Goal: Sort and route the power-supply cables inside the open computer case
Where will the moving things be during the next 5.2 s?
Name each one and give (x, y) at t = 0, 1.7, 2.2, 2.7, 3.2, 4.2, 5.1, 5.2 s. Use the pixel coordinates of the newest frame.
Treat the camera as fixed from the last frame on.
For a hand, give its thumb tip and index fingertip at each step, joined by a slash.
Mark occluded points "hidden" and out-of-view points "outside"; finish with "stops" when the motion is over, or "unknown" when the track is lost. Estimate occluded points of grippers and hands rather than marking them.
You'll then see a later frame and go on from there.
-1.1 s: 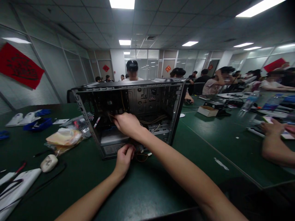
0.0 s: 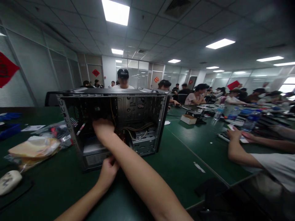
multicolored power cable bundle with white connector: (118, 133) (121, 137) (107, 133) (108, 148) (129, 167) (130, 175) (133, 166) (133, 173)
left hand: (123, 158)/(122, 161) (123, 159)/(124, 158) (112, 144)/(113, 144) (122, 156)/(128, 156) (130, 175)/(134, 175) (129, 186)/(134, 183) (135, 172)/(135, 177) (138, 174)/(137, 176)

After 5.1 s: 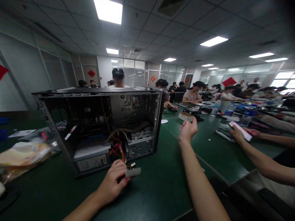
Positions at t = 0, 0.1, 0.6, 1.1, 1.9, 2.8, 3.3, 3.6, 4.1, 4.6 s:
multicolored power cable bundle with white connector: (127, 172) (127, 179) (122, 169) (118, 163) (124, 163) (122, 167) (110, 158) (89, 134) (88, 129) (88, 130)
left hand: (129, 179)/(129, 184) (132, 181)/(132, 182) (122, 172)/(126, 167) (118, 159)/(123, 165) (120, 163)/(120, 166) (119, 167)/(122, 168) (106, 160)/(110, 167) (105, 159)/(113, 170) (109, 160)/(116, 170) (110, 161)/(116, 174)
right hand: (186, 121)/(193, 117) (180, 121)/(183, 117) (127, 167)/(123, 160) (123, 175)/(120, 171) (130, 161)/(130, 168) (122, 176)/(120, 172) (110, 172)/(109, 167) (90, 139)/(95, 137) (89, 129)/(95, 130) (90, 129)/(95, 131)

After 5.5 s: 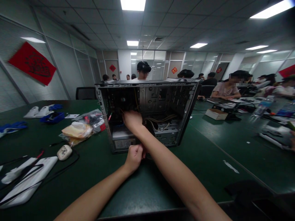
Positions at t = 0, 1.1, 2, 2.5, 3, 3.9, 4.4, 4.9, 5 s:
multicolored power cable bundle with white connector: (122, 115) (136, 124) (147, 161) (149, 146) (151, 144) (153, 145) (150, 144) (149, 142) (149, 142)
left hand: (143, 143)/(144, 157) (132, 130)/(134, 125) (152, 165)/(154, 164) (149, 154)/(152, 158) (146, 146)/(150, 144) (150, 146)/(151, 146) (146, 144)/(148, 143) stops
right hand: (125, 115)/(127, 117) (145, 138)/(148, 139) (154, 162)/(148, 153) (151, 151)/(139, 151) (153, 138)/(148, 147) (153, 141)/(143, 142) (150, 140)/(144, 146) (148, 142)/(147, 148) (149, 141)/(147, 147)

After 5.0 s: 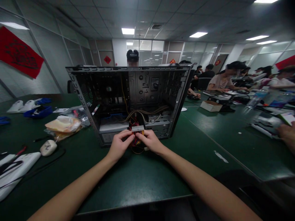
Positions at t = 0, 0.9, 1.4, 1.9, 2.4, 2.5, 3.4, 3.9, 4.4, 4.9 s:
multicolored power cable bundle with white connector: (137, 136) (138, 140) (136, 139) (136, 139) (137, 139) (137, 139) (134, 140) (132, 146) (130, 151) (129, 149)
left hand: (135, 136)/(136, 137) (137, 139)/(139, 132) (135, 138)/(137, 132) (134, 138)/(137, 133) (135, 138)/(138, 131) (135, 138)/(138, 132) (134, 140)/(137, 138) (130, 143)/(135, 143) (129, 150)/(136, 148) (130, 147)/(137, 143)
right hand: (136, 135)/(135, 141) (138, 135)/(135, 135) (138, 133)/(138, 137) (138, 132)/(138, 135) (138, 132)/(139, 136) (138, 132)/(139, 136) (133, 151)/(136, 149) (130, 158)/(131, 159) (128, 164)/(129, 166) (127, 161)/(128, 162)

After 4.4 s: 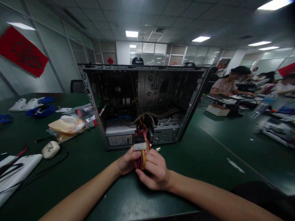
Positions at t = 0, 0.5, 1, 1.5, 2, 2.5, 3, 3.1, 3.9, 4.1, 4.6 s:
multicolored power cable bundle with white connector: (142, 157) (140, 154) (139, 150) (126, 120) (117, 107) (117, 106) (116, 106) (115, 105) (143, 144) (134, 177) (140, 133)
left hand: (141, 155)/(147, 153) (141, 151)/(147, 147) (138, 144)/(143, 145) (151, 152)/(149, 159) (150, 156)/(152, 155) (148, 155)/(152, 153) (148, 154)/(153, 153) (147, 153)/(152, 150) (137, 134)/(141, 149) (154, 158)/(145, 169) (139, 149)/(141, 148)
right hand: (140, 171)/(141, 174) (139, 168)/(139, 169) (135, 162)/(140, 161) (127, 127)/(128, 125) (115, 108)/(120, 109) (117, 107)/(121, 109) (119, 106)/(119, 109) (118, 106)/(117, 109) (147, 161)/(156, 161) (146, 173)/(156, 166) (128, 160)/(126, 158)

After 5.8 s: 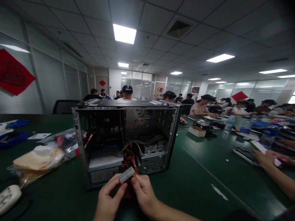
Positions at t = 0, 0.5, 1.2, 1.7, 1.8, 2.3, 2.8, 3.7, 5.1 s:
multicolored power cable bundle with white connector: (130, 182) (128, 182) (132, 179) (133, 177) (133, 175) (134, 174) (133, 176) (131, 175) (129, 176)
left hand: (127, 184)/(127, 179) (125, 184)/(128, 179) (126, 185)/(131, 176) (128, 185)/(130, 187) (128, 183)/(130, 187) (128, 182)/(130, 184) (128, 181)/(128, 186) (127, 179)/(129, 178) (128, 182)/(130, 175)
right hand: (132, 180)/(132, 193) (128, 189)/(126, 189) (130, 183)/(126, 181) (131, 178)/(129, 179) (131, 177)/(129, 179) (132, 175)/(129, 177) (131, 176)/(128, 177) (131, 175)/(128, 176) (129, 178)/(132, 184)

